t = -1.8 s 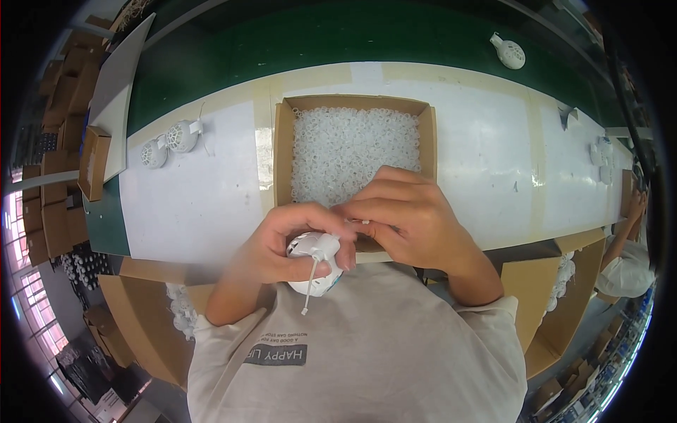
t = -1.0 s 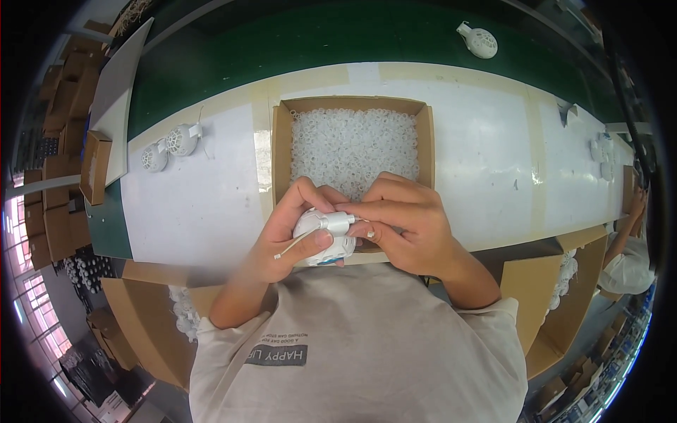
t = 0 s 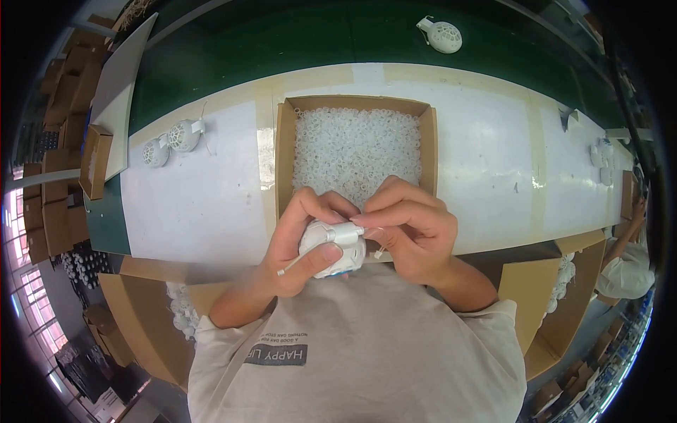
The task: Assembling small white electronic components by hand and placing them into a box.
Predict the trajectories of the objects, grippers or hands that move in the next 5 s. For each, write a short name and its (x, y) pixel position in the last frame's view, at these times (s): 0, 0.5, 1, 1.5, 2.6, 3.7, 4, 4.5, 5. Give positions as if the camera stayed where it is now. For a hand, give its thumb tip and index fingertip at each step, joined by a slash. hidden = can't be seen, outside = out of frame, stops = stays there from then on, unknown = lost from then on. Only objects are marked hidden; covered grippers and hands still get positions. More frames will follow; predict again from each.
white round mini fan head with wires: (333, 249) (353, 256) (327, 254) hidden hidden hidden hidden hidden hidden
white round mini fan head with wires: (444, 37) (444, 37) (444, 37) (444, 37) (362, 184) (352, 247) (359, 247) (355, 250) (362, 242)
left hand: (333, 246)/(332, 222) (354, 236)/(354, 225) (325, 249)/(324, 229) (150, 306)/(138, 295) (366, 227)/(355, 105) (362, 264)/(365, 156) (367, 239)/(376, 163) (354, 222)/(382, 177) (372, 258)/(372, 167)
right hand: (362, 231)/(359, 218) (381, 223)/(380, 222) (350, 240)/(349, 224) (362, 194)/(364, 194) (426, 166)/(422, 151) (383, 207)/(384, 193) (395, 201)/(404, 199) (395, 208)/(399, 204) (400, 205)/(396, 189)

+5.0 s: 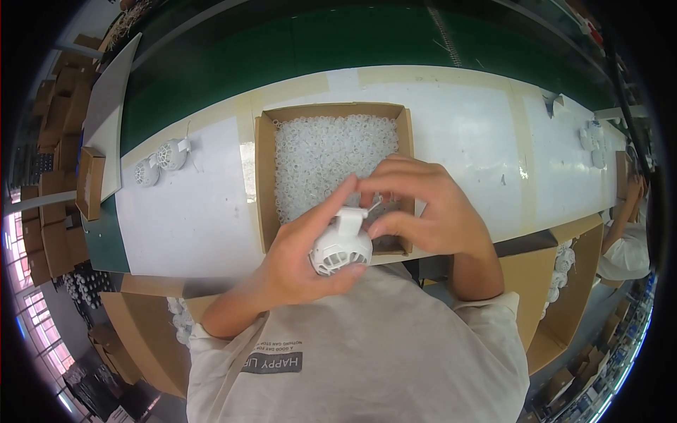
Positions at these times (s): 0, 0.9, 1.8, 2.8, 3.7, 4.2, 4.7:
white round mini fan head with wires: (341, 249) (286, 222) (314, 194) (341, 214) (340, 256) (348, 249) (353, 241)
left hand: (356, 263)/(348, 175) (234, 210)/(276, 161) (288, 202)/(311, 172) (341, 220)/(343, 168) (340, 223)/(371, 215) (358, 228)/(372, 211) (362, 223)/(370, 201)
right hand: (379, 210)/(373, 194) (363, 211)/(358, 207) (340, 231)/(343, 214) (353, 220)/(355, 204) (374, 217)/(374, 215) (393, 218)/(383, 219) (383, 217)/(381, 212)

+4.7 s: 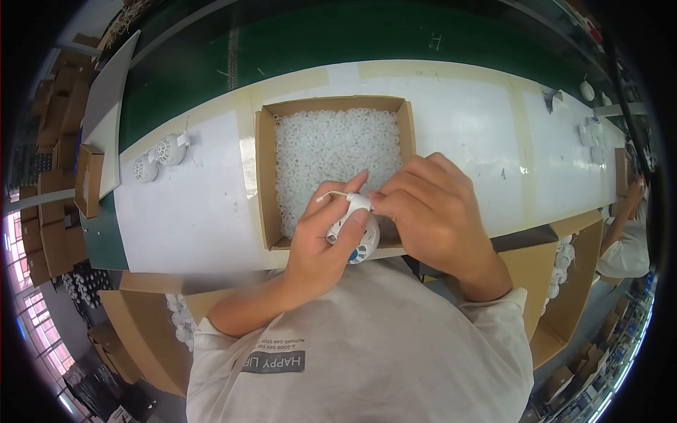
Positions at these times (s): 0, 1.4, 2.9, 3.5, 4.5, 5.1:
white round mini fan head with wires: (354, 232) (350, 246) hidden hidden hidden hidden
white round mini fan head with wires: (145, 168) (145, 168) (135, 164) (280, 175) (320, 189) (335, 221)
left hand: (363, 214)/(371, 192) (374, 292)/(380, 215) (148, 159)/(138, 148) (298, 174)/(288, 140) (337, 197)/(321, 149) (363, 243)/(341, 161)
right hand: (384, 209)/(383, 203) (345, 263)/(343, 234) (356, 189)/(352, 184) (341, 187)/(339, 168) (342, 191)/(346, 175) (356, 192)/(357, 185)

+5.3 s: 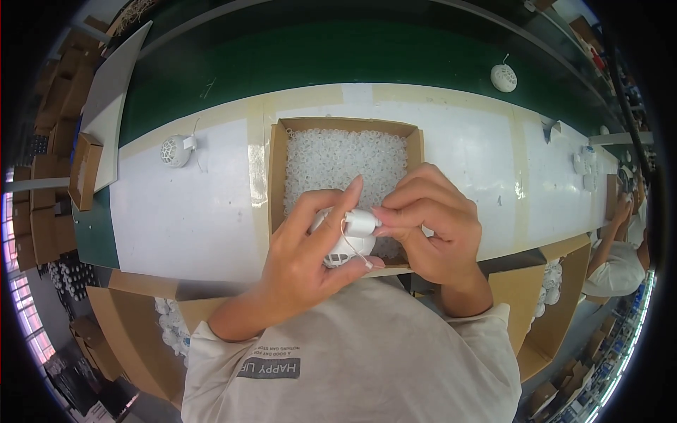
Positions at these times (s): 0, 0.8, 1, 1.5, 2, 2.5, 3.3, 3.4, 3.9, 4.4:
white round mini fan head with wires: (344, 236) (356, 233) (327, 237) (300, 219) (310, 239) (311, 237) (317, 241) (317, 241) (308, 221) (324, 222)
small translucent plastic ring: hidden hidden hidden hidden (350, 207) (349, 211) (346, 205) (347, 203) (337, 226) (335, 210)
left hand: (376, 259)/(359, 180) (375, 249)/(370, 187) (338, 246)/(336, 187) (268, 209)/(296, 181) (304, 235)/(323, 204) (311, 235)/(327, 204) (318, 243)/(334, 213) (319, 243)/(334, 212) (312, 218)/(322, 192) (322, 219)/(331, 183)
right hand: (377, 222)/(381, 216) (393, 219)/(389, 213) (373, 204)/(372, 190) (369, 214)/(366, 214) (356, 215)/(355, 203) (353, 219)/(349, 206) (350, 213)/(346, 200) (351, 212)/(347, 199) (349, 235)/(347, 220) (346, 219)/(348, 207)

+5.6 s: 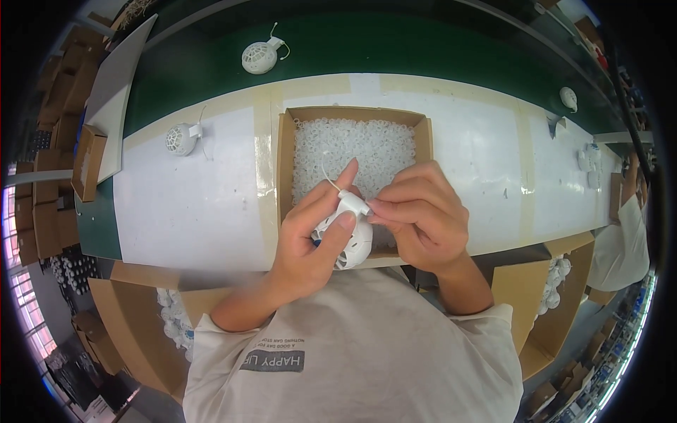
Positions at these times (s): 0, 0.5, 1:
left hand: (357, 219)/(357, 205) (353, 220)/(353, 170) (134, 301)/(123, 294)
right hand: (372, 212)/(378, 202) (374, 215)/(377, 203) (366, 196)/(369, 190)

